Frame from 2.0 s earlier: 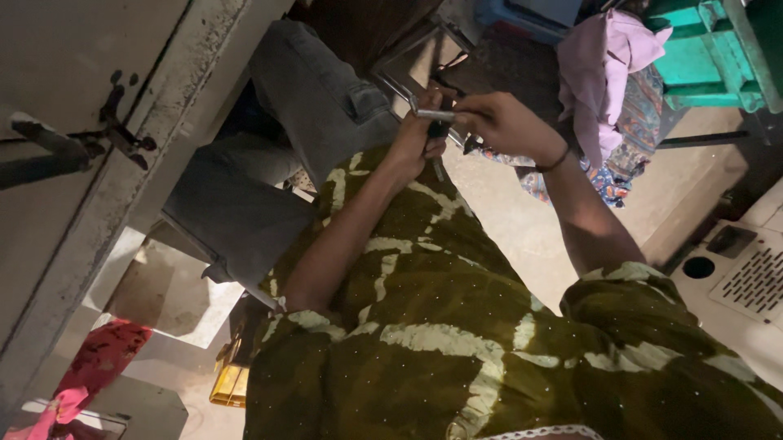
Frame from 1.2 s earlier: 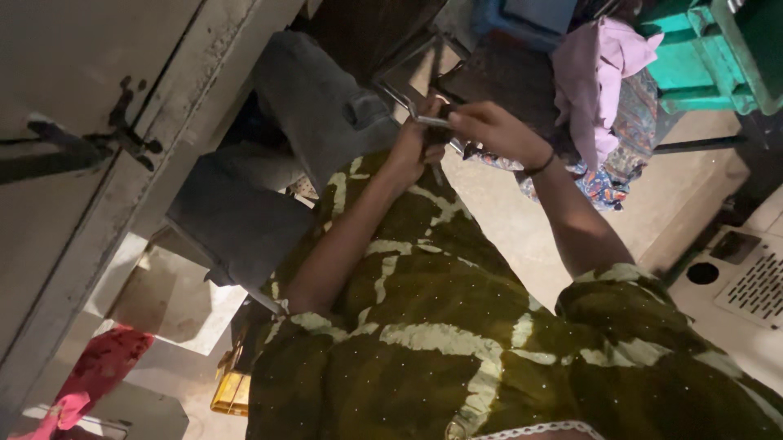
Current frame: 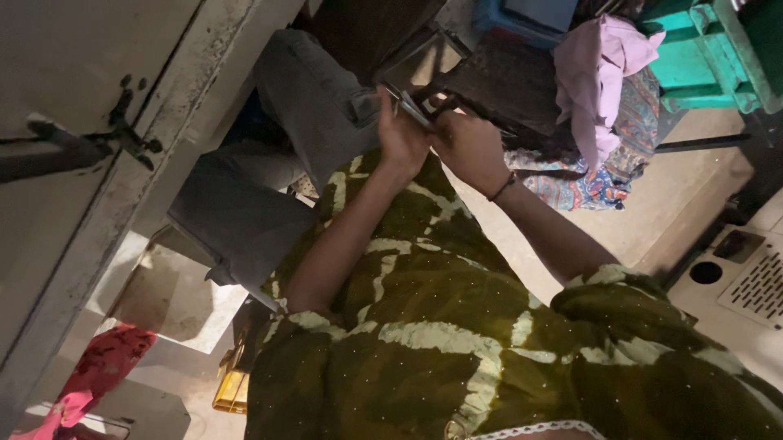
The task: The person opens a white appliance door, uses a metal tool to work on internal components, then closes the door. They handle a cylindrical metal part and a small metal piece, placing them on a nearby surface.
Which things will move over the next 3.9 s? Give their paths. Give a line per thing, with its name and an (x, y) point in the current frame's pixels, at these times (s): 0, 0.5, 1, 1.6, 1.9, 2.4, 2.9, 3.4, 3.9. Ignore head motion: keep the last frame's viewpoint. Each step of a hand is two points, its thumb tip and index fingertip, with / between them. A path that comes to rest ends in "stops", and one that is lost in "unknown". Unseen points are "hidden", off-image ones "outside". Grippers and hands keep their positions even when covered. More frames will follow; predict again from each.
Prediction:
pair of shiny steel rods: (414, 112) (425, 114) (475, 79) outside outside outside hidden hidden hidden
left hand: (377, 90)/(427, 87) (381, 92)/(434, 87) (387, 92)/(434, 89) (389, 87)/(443, 88) (390, 88)/(440, 92) (392, 86)/(440, 90) (383, 85)/(430, 88) (378, 94)/(421, 99) (443, 51)/(467, 56)
right hand: (430, 140)/(440, 127) (437, 135)/(442, 117) (454, 107)/(458, 101) outside outside outside outside outside outside

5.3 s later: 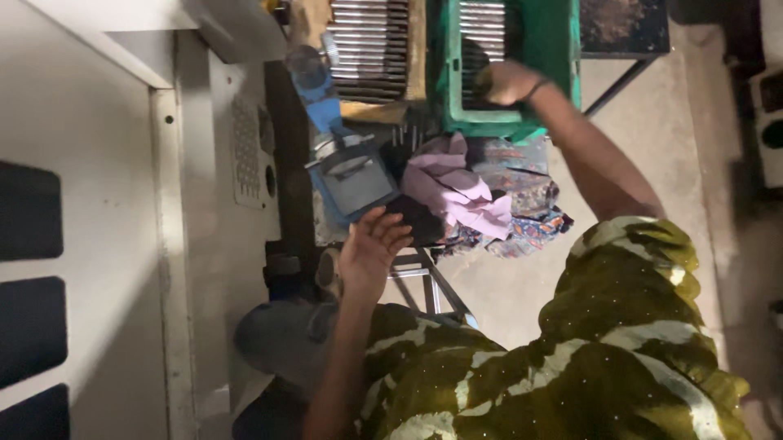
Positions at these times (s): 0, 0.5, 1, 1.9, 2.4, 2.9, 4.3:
pair of dark steel rods: hidden hidden hidden hidden hidden (501, 45) outside
left hand: (351, 226)/(381, 211) (367, 217)/(401, 205) (367, 219)/(399, 209) (369, 210)/(403, 202) (376, 217)/(412, 208) (359, 262)/(398, 246) outside
right hand: (487, 92)/(477, 77) (470, 104)/(456, 88) (469, 103)/(455, 82) (450, 87)/(446, 72) (453, 77)/(451, 64) (514, 21)/(524, 20) outside

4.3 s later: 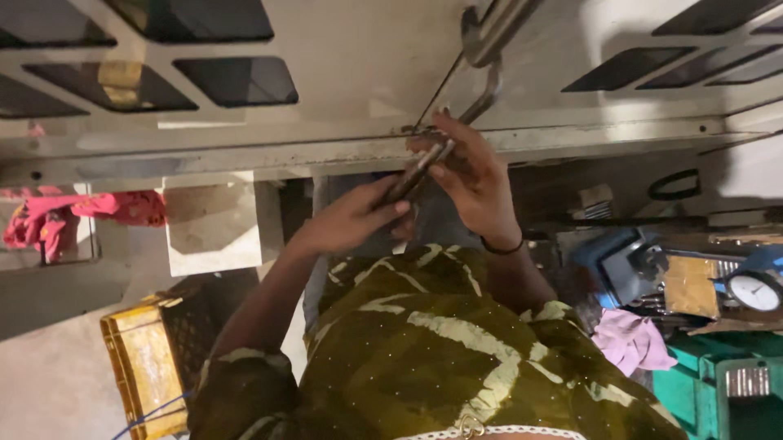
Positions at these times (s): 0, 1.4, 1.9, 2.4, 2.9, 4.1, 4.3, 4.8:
pair of dark steel rods: (414, 175) (378, 178) (415, 193) (424, 194) (423, 196) (442, 209) (433, 188) (431, 182)
left hand: (408, 205)/(417, 198) (367, 164)/(386, 161) (412, 188)/(425, 168) (433, 196)/(441, 167) (434, 197)/(443, 166) (440, 210)/(439, 189) (437, 212)/(457, 197) (422, 203)/(411, 156)
right hand: (435, 166)/(436, 121) (413, 243)/(402, 238) (444, 222)/(447, 204) (431, 221)/(435, 194) (431, 220)/(432, 200) (465, 190)/(458, 187) (470, 204)/(449, 194) (441, 237)/(425, 197)

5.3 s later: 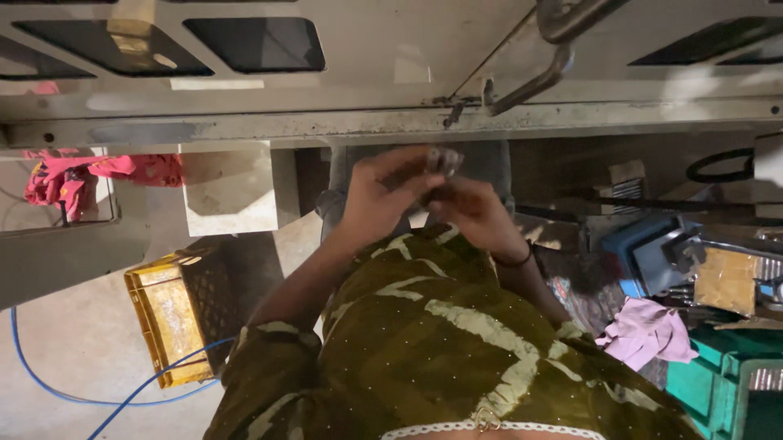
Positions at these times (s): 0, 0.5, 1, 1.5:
pair of dark steel rods: (440, 171) (460, 215) (449, 179) (421, 166)
left hand: (433, 179)/(440, 154) (446, 220)/(460, 194) (439, 191)/(453, 162) (419, 164)/(425, 148)
right hand: (436, 209)/(428, 189) (439, 216)/(445, 187) (433, 208)/(428, 198) (428, 215)/(424, 197)

